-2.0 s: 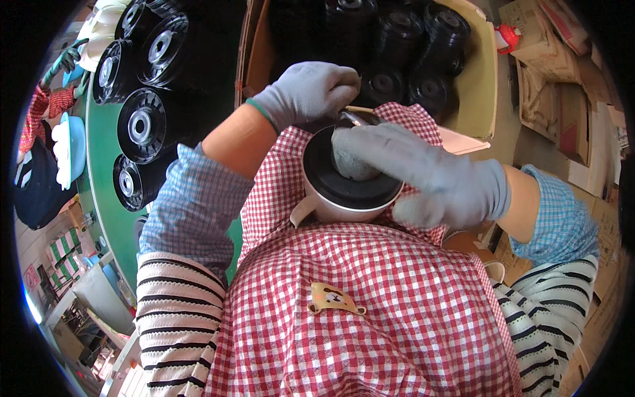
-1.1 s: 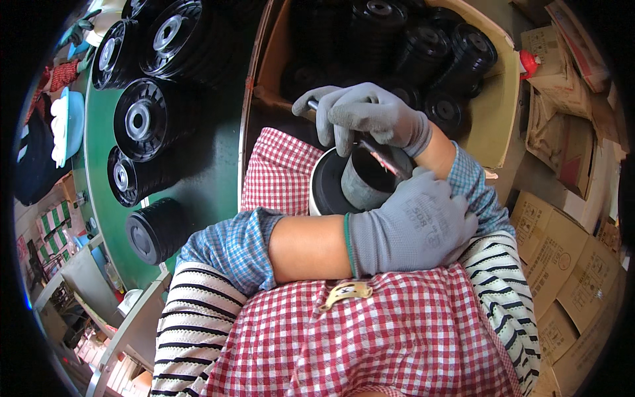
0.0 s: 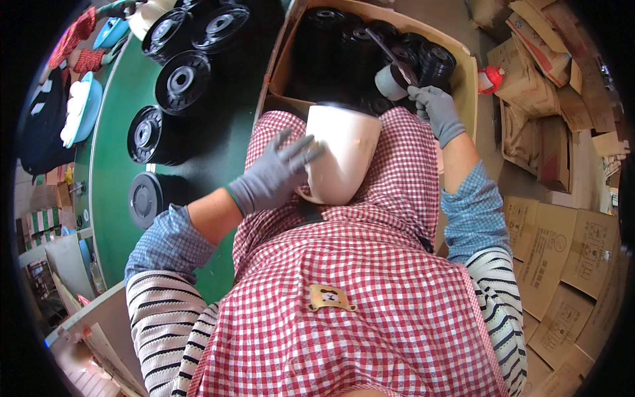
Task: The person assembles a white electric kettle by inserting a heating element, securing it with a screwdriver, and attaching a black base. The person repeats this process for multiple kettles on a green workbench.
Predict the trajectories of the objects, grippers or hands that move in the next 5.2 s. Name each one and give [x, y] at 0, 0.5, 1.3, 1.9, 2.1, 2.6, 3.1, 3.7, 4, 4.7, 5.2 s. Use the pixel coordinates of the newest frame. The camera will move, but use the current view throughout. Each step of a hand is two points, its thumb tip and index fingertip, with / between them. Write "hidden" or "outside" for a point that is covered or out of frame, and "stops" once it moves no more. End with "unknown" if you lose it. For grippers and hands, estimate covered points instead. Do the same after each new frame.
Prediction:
white kettle with black base: [340, 152] [216, 176] [212, 191] [224, 190] [232, 194] [215, 187] [233, 195] [213, 186] [216, 188] [227, 178] [238, 190]
metal socket wrench with bar handle: [396, 77] [255, 101] [197, 138] stops
left hand: [297, 187]/[302, 179] [199, 234]/[195, 219] [183, 226]/[172, 206] [195, 187]/[183, 172] [201, 178]/[184, 171] [173, 187]/[172, 163] [207, 180]/[187, 169] [204, 217]/[164, 187] [220, 220]/[171, 189] [212, 215]/[180, 162] [206, 171]/[187, 158]
right hand: [409, 86]/[413, 95] [269, 108]/[278, 102] [212, 173]/[201, 157] [203, 180]/[194, 157] [204, 178]/[199, 157] [204, 180]/[184, 145] [203, 182]/[199, 156] [205, 181]/[204, 146] [203, 144]/[206, 128] [219, 173]/[210, 143] [207, 175]/[204, 148]

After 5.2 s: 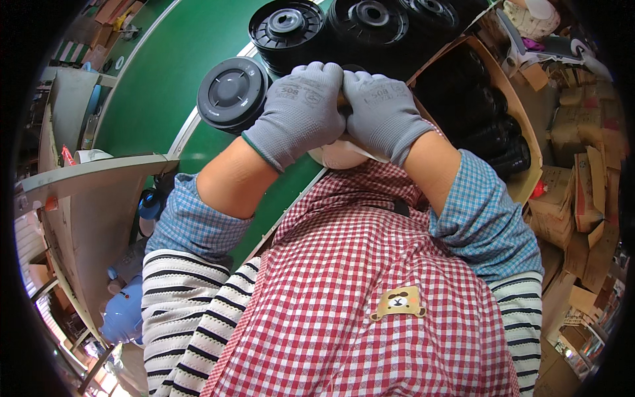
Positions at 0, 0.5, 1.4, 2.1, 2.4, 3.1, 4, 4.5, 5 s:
white kettle with black base: [343, 147] [344, 137] [341, 139] [346, 129] [338, 130] [332, 121] [331, 126] [334, 125] [344, 136]
left hand: [340, 110]/[331, 82] [337, 113]/[328, 79] [332, 105]/[323, 80] [320, 112]/[305, 88] [343, 172]/[333, 169] [338, 170]/[342, 136] [333, 165]/[288, 101] [341, 154]/[316, 99] [360, 168]/[330, 108]
right hand: [335, 113]/[348, 86] [333, 114]/[342, 85] [328, 110]/[337, 83] [368, 140]/[394, 86] [354, 84]/[353, 64] [349, 183]/[341, 140] [355, 131]/[365, 67] [352, 108]/[345, 86] [355, 130]/[346, 92]

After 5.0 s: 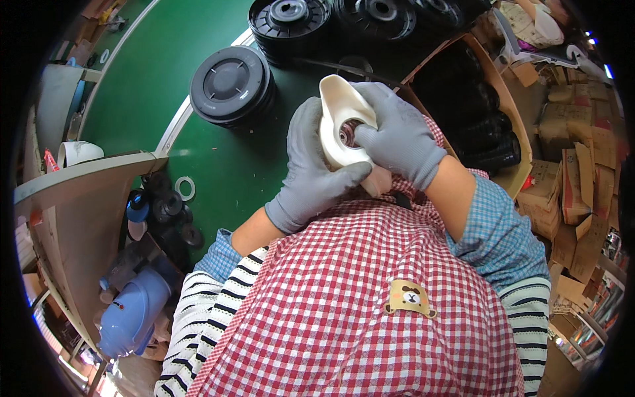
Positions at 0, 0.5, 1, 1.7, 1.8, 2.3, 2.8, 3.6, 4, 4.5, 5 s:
white kettle with black base: [347, 134] [334, 136] [329, 155] outside outside outside stops
white kettle with leaf print: hidden hidden hidden [79, 152] [79, 152] [79, 152] [79, 152] [78, 147] hidden [438, 138] [408, 109]
left hand: [365, 167]/[333, 106] [303, 188]/[302, 171] [279, 194]/[275, 162] outside outside outside [91, 118]/[71, 138] [105, 140]/[98, 144] [125, 31]/[128, 8] [410, 195]/[450, 191] [349, 132]/[360, 104]
right hand: [357, 128]/[347, 89] [373, 172]/[372, 170] [420, 157]/[405, 143] [473, 196]/[475, 188] [470, 197]/[473, 190] [468, 194]/[473, 185] [470, 182]/[475, 174] [469, 186]/[473, 175] [476, 154]/[475, 142] [489, 119]/[465, 89] [513, 141]/[479, 113]

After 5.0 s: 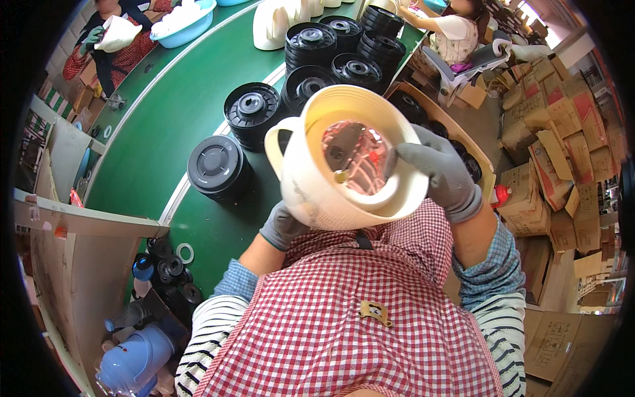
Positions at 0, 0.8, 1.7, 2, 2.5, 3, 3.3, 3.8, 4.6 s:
white kettle with leaf print: [349, 161] hidden hidden hidden hidden hidden hidden [326, 207] [334, 187]
round black plastic base: [310, 84] [317, 93] [390, 177] [378, 245] [408, 230] [395, 193] [383, 192] [383, 195] [405, 179]
right hand: [408, 146]/[383, 140] [340, 97]/[349, 105] [418, 195]/[405, 175] [394, 268]/[371, 243] [423, 235]/[380, 205] [396, 244]/[394, 153] [383, 244]/[379, 160] [383, 254]/[374, 174] [414, 174]/[390, 143]

